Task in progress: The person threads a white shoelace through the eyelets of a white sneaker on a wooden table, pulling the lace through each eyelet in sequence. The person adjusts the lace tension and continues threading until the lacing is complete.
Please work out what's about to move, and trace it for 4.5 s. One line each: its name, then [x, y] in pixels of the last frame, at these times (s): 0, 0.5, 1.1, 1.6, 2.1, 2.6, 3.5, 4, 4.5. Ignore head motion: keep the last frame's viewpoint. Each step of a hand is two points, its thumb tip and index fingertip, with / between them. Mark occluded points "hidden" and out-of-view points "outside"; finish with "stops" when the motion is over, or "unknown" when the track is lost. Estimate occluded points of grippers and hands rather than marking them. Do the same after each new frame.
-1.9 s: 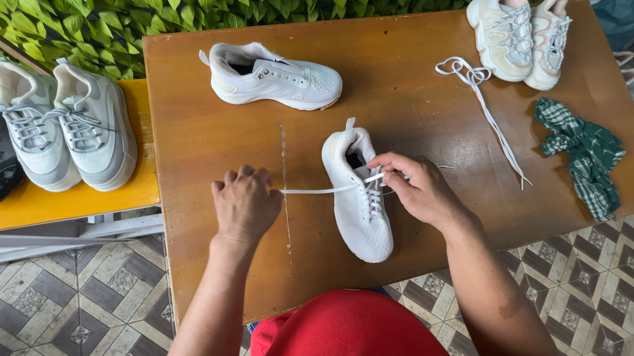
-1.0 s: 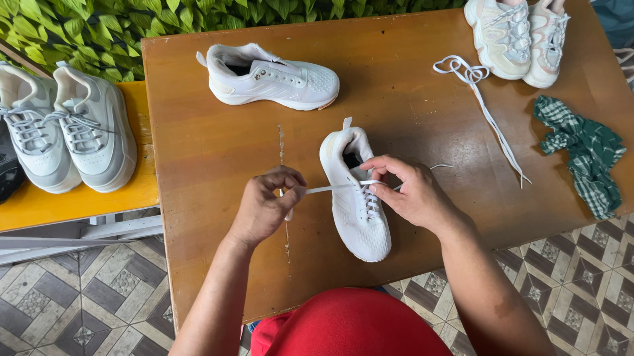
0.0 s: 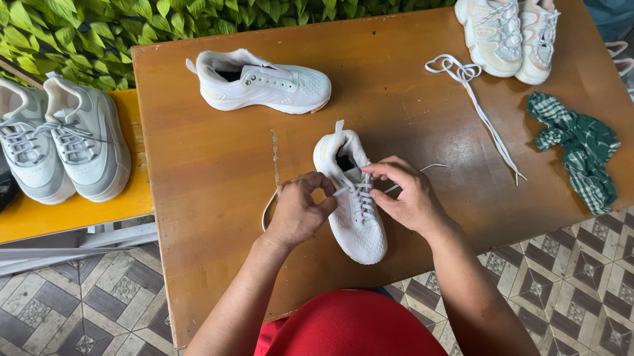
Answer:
white sneaker: [351, 197] [348, 199] [348, 208] [354, 210] [344, 217] [343, 220] [349, 218] [348, 211] [353, 212]
white shoelace: [361, 192] [358, 193] [357, 200] [364, 201] [356, 202] [355, 209] [372, 203] [357, 209] [360, 208]
left hand: [335, 201]/[330, 196] [316, 194]/[310, 184] [331, 189]/[334, 180] [352, 177]/[350, 184] [352, 180]/[350, 182] [348, 185]/[346, 186] [362, 196]/[363, 198] [337, 187]/[344, 169] [344, 206]/[341, 184]
right hand: [373, 194]/[365, 170] [379, 184]/[370, 157] [384, 189]/[372, 182] [377, 201]/[364, 169] [364, 208]/[358, 177] [363, 210]/[362, 181] [365, 212]/[370, 186] [371, 213]/[374, 182] [387, 206]/[381, 182]

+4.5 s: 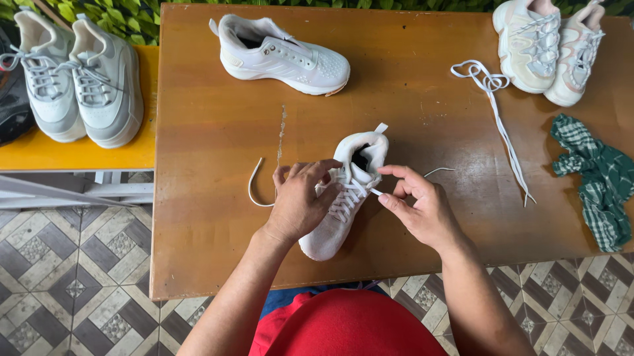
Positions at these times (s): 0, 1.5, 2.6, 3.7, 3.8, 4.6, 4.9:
white shoelace: [352, 195] [358, 189] [380, 198] [380, 189] [370, 192] [363, 216] [367, 213]
left hand: [336, 189]/[338, 167] [334, 188]/[333, 179] [375, 219]/[380, 212] [373, 233]/[390, 225] [375, 229]/[388, 221] [355, 203]/[357, 199] [356, 214]/[364, 209]
right hand: [379, 197]/[378, 172] [383, 197]/[380, 199] [400, 213]/[392, 218] [412, 199]/[411, 195] [395, 201]/[393, 195] [368, 220]/[361, 218] [371, 215]/[366, 213]

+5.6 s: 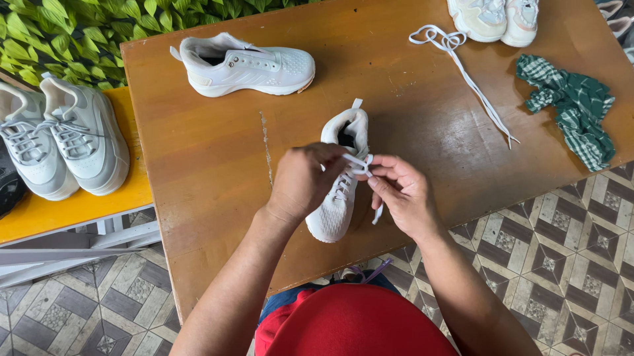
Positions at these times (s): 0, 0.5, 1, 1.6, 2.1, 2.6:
white shoelace: [357, 168] [343, 174] [342, 172] [351, 164] [355, 159] [351, 164]
left hand: [344, 163]/[345, 153] [298, 120]/[295, 81] [346, 178]/[333, 174] [318, 157]/[316, 156] [290, 149]/[297, 127] [330, 157]/[333, 148]
right hand: [373, 181]/[369, 164] [364, 199]/[363, 194] [353, 150]/[339, 143] [387, 173]/[401, 171] [400, 162]/[404, 145] [376, 155]/[371, 154]

